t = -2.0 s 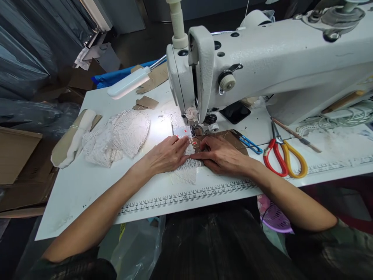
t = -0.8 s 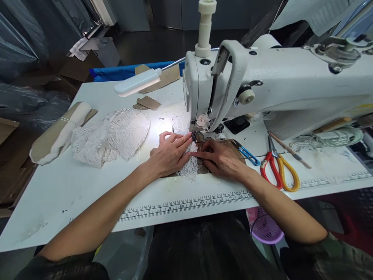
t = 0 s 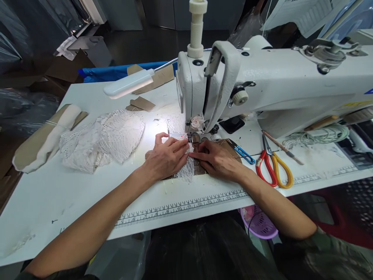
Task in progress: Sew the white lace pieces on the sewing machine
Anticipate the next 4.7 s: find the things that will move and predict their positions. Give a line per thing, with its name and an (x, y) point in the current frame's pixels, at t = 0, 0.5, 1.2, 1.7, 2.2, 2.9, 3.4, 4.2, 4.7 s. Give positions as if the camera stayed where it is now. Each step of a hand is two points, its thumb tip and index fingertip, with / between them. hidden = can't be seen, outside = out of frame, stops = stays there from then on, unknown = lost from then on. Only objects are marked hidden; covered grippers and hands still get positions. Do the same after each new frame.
white lace piece: (184, 156) (183, 152) (177, 150) (177, 148) (177, 149) (177, 141) (176, 138) (178, 141) (182, 144)
left hand: (186, 154)/(191, 150) (187, 148)/(189, 143) (182, 129)/(179, 127) (184, 129)/(178, 123) unknown
right hand: (200, 161)/(189, 157) (198, 156)/(187, 151) (198, 157)/(188, 147) (198, 158)/(189, 149) (203, 152)/(193, 143) (204, 153)/(195, 149) (204, 157)/(193, 150) (205, 152)/(195, 149) (206, 145)/(198, 144)

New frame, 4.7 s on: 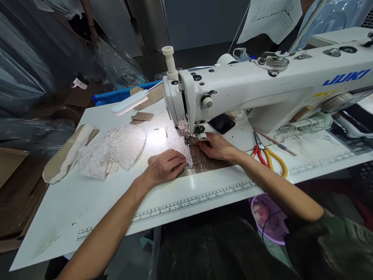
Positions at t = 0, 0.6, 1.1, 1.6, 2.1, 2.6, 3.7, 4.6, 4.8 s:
left hand: (186, 164)/(187, 165) (184, 162)/(185, 164) (185, 163)/(186, 165) (188, 163)/(189, 164) (187, 161)/(187, 164) (185, 157)/(187, 157) stops
right hand: (201, 146)/(194, 146) (198, 151)/(188, 149) (197, 153)/(187, 150) (196, 156)/(187, 153) (196, 157)/(187, 154) (194, 154)/(188, 146) (199, 148)/(191, 147) (201, 148)/(189, 146) (202, 147)/(191, 146)

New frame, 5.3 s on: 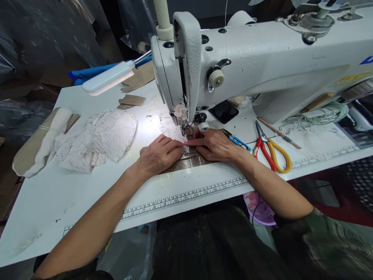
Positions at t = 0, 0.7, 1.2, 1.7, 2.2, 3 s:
white lace piece: (173, 131) (171, 129) (170, 128) (168, 124) (166, 121) (159, 117)
left hand: (180, 152)/(184, 152) (182, 156)/(184, 153) (183, 156)/(184, 147) (183, 154)/(183, 141) (183, 152)/(182, 137) (184, 153)/(178, 126)
right hand: (197, 147)/(184, 145) (194, 149)/(184, 145) (193, 145)/(184, 139) (194, 146)/(185, 140) (196, 142)/(192, 142) (198, 138)/(195, 133)

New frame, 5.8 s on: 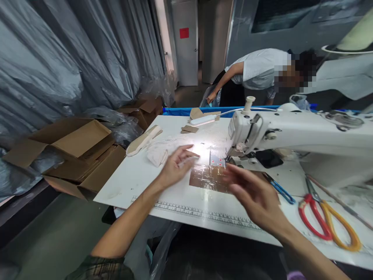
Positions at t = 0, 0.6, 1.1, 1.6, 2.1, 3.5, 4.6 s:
white lace piece: (181, 149) (235, 184) (233, 186) (224, 176) (229, 176) (220, 176) (217, 174)
left hand: (195, 162)/(194, 146) (231, 194)/(235, 173) (227, 202)/(220, 203) (213, 165)/(213, 163) (226, 187)/(222, 167) (219, 176)/(214, 164) (222, 198)/(223, 193)
right hand: (230, 192)/(224, 171) (240, 178)/(230, 180) (244, 178)/(239, 179) (239, 164)/(239, 168) (233, 169)/(236, 172) (234, 177)/(225, 173) (234, 176)/(226, 168)

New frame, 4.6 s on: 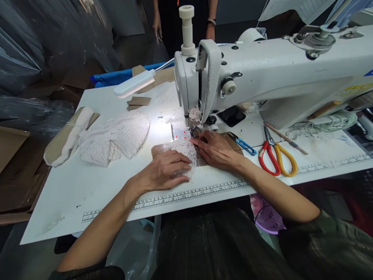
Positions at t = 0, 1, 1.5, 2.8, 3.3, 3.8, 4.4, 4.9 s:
white lace piece: (182, 153) (185, 152) (184, 151) (187, 160) (190, 155) (187, 152) stops
left hand: (190, 180)/(191, 172) (187, 172)/(193, 174) (189, 174)/(192, 175) (189, 156)/(192, 147) (191, 150)/(190, 141) (190, 149)/(192, 137) (190, 149)/(194, 138) (190, 149)/(192, 141)
right hand: (200, 148)/(191, 142) (203, 153)/(192, 152) (205, 158)/(194, 157) (205, 159)/(192, 158) (203, 156)/(191, 154) (202, 152)/(191, 151) stops

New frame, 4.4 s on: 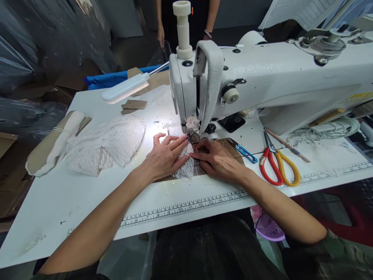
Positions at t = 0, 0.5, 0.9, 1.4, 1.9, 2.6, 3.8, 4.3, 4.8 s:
white lace piece: (184, 158) (183, 157) (183, 157) (184, 152) (178, 148) (182, 146) (181, 144) stops
left hand: (188, 157)/(191, 145) (188, 157)/(190, 149) (188, 159)/(190, 151) (188, 150)/(189, 142) (182, 130)/(179, 122) (189, 163)/(189, 164) (189, 165)/(190, 165) (188, 165)/(189, 168) (188, 172)/(191, 166)
right hand: (201, 161)/(189, 159) (201, 160)/(188, 158) (200, 160)/(188, 157) (200, 153)/(188, 150) (212, 151)/(203, 142) (208, 161)/(199, 156) (204, 155)/(195, 153) (203, 155)/(191, 153) (201, 156)/(191, 152)

